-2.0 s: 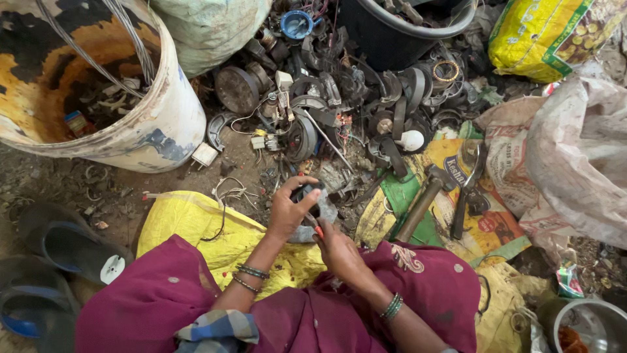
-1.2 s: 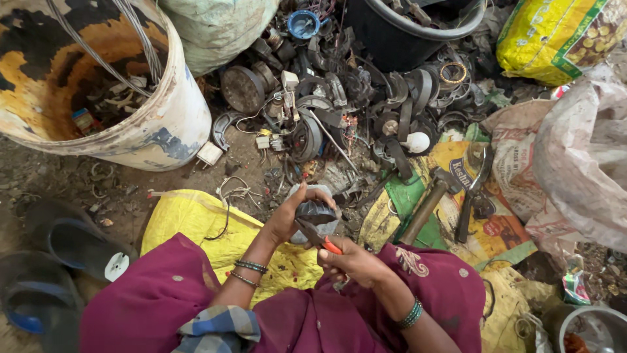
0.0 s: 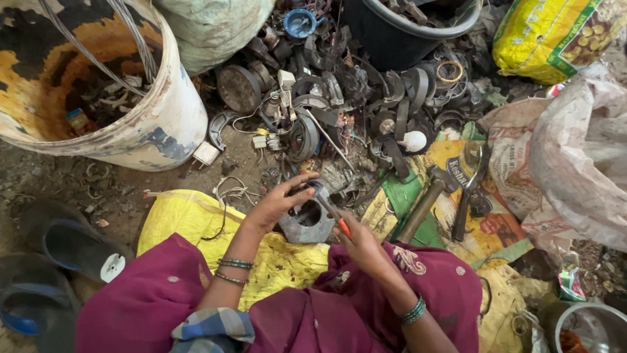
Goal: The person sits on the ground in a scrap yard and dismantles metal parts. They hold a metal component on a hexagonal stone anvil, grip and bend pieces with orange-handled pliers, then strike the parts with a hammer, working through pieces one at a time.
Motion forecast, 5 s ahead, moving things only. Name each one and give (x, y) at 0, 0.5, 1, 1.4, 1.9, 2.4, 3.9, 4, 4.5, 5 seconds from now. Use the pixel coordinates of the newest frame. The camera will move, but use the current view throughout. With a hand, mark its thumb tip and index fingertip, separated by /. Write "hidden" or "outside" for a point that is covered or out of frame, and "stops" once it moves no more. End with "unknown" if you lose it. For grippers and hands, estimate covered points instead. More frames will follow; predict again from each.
orange-handled pliers: (336, 217) (339, 210) (348, 206) (344, 211) (330, 215) (317, 223) (329, 218) (330, 218) (333, 219) (331, 214)
round black cap: (303, 190) (304, 189) (310, 194) (309, 200) (304, 193) (293, 208) (304, 192) stops
left hand: (310, 192)/(317, 177) (309, 185)/(315, 177) (316, 224)/(320, 174) (318, 231)/(322, 175) (319, 196)/(311, 188) (305, 181)/(294, 201) (309, 187)/(316, 178) (311, 188)/(316, 178) (319, 201)/(318, 187) (322, 199)/(316, 186)
right hand: (334, 233)/(333, 210) (343, 222)/(344, 201) (341, 218)/(339, 202) (337, 221)/(337, 222) (334, 222)/(337, 206) (332, 237)/(325, 214) (330, 227)/(321, 228) (331, 227)/(322, 226) (329, 230)/(322, 230) (330, 227)/(334, 218)

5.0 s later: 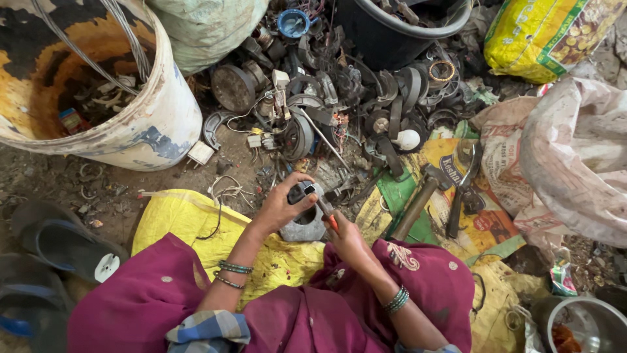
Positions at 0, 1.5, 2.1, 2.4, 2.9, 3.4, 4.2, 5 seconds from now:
left hand: (317, 199)/(311, 185) (301, 183)/(306, 181) (306, 189)/(310, 184) (313, 194)/(313, 184) (314, 199)/(313, 188) (313, 195)/(312, 187) (314, 197)/(312, 191) (279, 171)/(298, 177)
right hand: (326, 226)/(330, 218) (324, 224)/(321, 233) (327, 224)/(322, 232) (326, 223)/(319, 226) (323, 224)/(327, 235) (322, 221)/(324, 228) (331, 215)/(338, 215) (327, 219)/(327, 231)

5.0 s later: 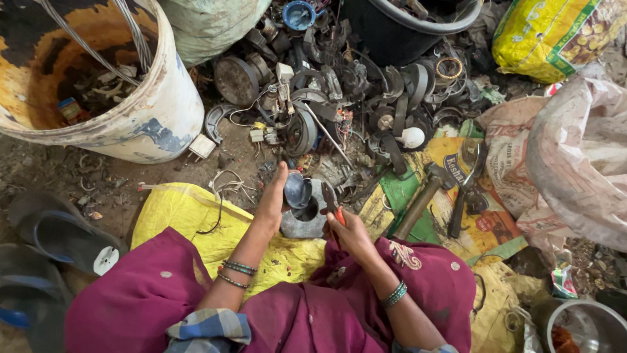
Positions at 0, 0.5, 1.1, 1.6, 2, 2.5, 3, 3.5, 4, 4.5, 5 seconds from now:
orange-handled pliers: (334, 208) (324, 214) (326, 213) (329, 213) (328, 214) (328, 211) (327, 207) (324, 194) (322, 221) (308, 243) (339, 203)
round black cap: (297, 190) (297, 190) (305, 192) (308, 193) (308, 197) (304, 196) (301, 192) (292, 183) (309, 194) (291, 214) (317, 184)
left hand: (280, 166)/(299, 172) (290, 174)/(303, 173) (300, 184)/(310, 179) (308, 192)/(316, 182) (309, 197)/(314, 187) (308, 196)/(311, 185) (309, 192)/(310, 182) (298, 179)/(300, 176) (310, 204)/(315, 174) (306, 193)/(315, 197) (302, 183)/(311, 166)
right hand: (328, 215)/(327, 227) (324, 221)/(312, 223) (324, 219)/(311, 219) (326, 218)/(320, 226) (319, 220)/(322, 233) (319, 217)/(324, 229) (324, 212)/(333, 216) (329, 200)/(337, 196) (318, 229)/(327, 234) (306, 254)/(317, 251) (336, 214)/(339, 216)

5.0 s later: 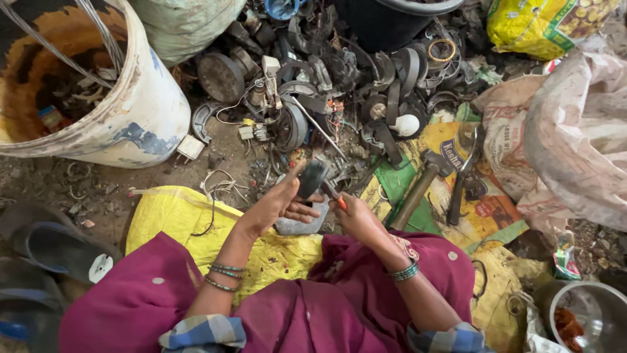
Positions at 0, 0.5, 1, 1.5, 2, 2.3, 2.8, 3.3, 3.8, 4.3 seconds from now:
orange-handled pliers: (336, 197) (322, 209) (369, 179) (373, 188) (378, 198) (381, 207) stops
round black cap: (311, 179) (283, 246) (283, 246) (286, 255) (357, 221) outside hidden hidden hidden hidden
curved metal brake shoe: (338, 179) (338, 179) (338, 179) (338, 179) (338, 179) (338, 179) (338, 179) (332, 180) (266, 168) (278, 181)
left hand: (296, 179)/(305, 160) (286, 165)/(310, 183) (298, 208)/(291, 204) (287, 230)/(283, 227) (304, 210)/(306, 197) (294, 197)/(293, 185) (281, 197)/(279, 186) (310, 198)/(308, 212) (279, 185)/(263, 181) (280, 206)/(268, 179)
right hand: (334, 207)/(337, 209) (322, 218)/(330, 226) (363, 186)/(366, 201) (381, 174)/(398, 150) (372, 204)/(363, 195) (621, 145)/(614, 137) (419, 139)/(422, 127) (327, 186)/(332, 176) (436, 140)/(452, 129) (418, 168)/(417, 182)

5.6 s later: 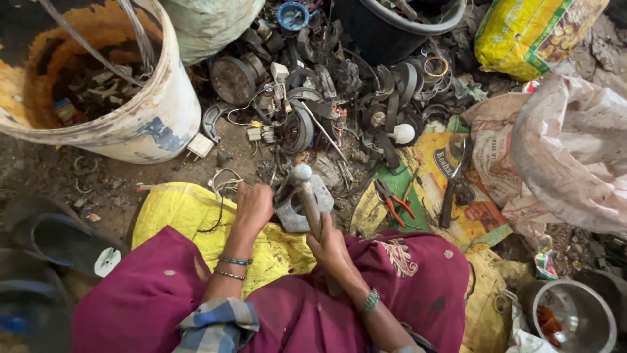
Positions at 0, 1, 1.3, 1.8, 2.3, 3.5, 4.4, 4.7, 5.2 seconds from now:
wooden-handled hammer: (312, 211) (366, 182) (375, 208) (342, 197) (382, 188) (349, 194) (392, 200) (323, 206) (338, 204)
curved metal brake shoe: (266, 175) (265, 182) (269, 181) (290, 183) (290, 182) stops
left hand: (267, 195)/(270, 200) (262, 204)/(258, 197) (275, 200)/(267, 182) (278, 204)/(279, 190) (278, 199)/(282, 194) (284, 205)/(283, 189) (277, 205)/(281, 195) (274, 199)/(283, 189) (281, 202)/(283, 190)
right hand: (309, 235)/(321, 217) (350, 209)/(369, 188) (349, 226)/(367, 214) (330, 224)/(347, 201) (356, 206)/(378, 193) (338, 215)/(355, 193) (360, 217)/(381, 199) (318, 226)/(328, 208) (329, 223)/(340, 206)

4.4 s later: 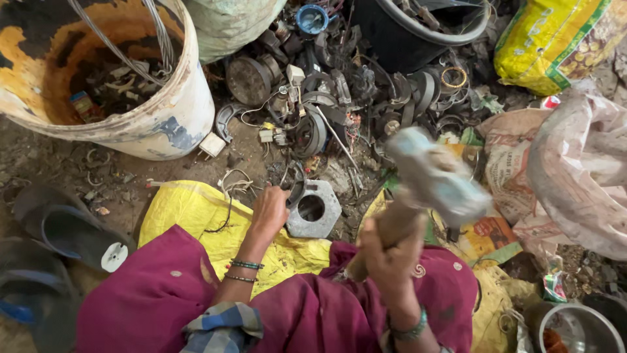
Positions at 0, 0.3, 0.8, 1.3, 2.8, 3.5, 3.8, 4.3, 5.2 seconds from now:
wooden-handled hammer: (404, 214) (331, 210) (347, 210) (398, 210) (349, 209) (355, 207) (331, 211) stops
left hand: (283, 207)/(288, 197) (280, 200)/(290, 191) (288, 203)/(290, 192) (293, 205)/(293, 192) (298, 199)/(289, 181) (286, 187)/(284, 187) (287, 184)/(285, 191) (287, 188)/(287, 189) (288, 184)/(284, 194)
right hand: (367, 226)/(390, 209) (323, 230)/(334, 213) (335, 228)/(347, 212) (369, 221)/(390, 214) (337, 229)/(350, 207) (338, 228)/(355, 215) (325, 232)/(338, 212) (326, 229)/(336, 214) (326, 240)/(335, 224)

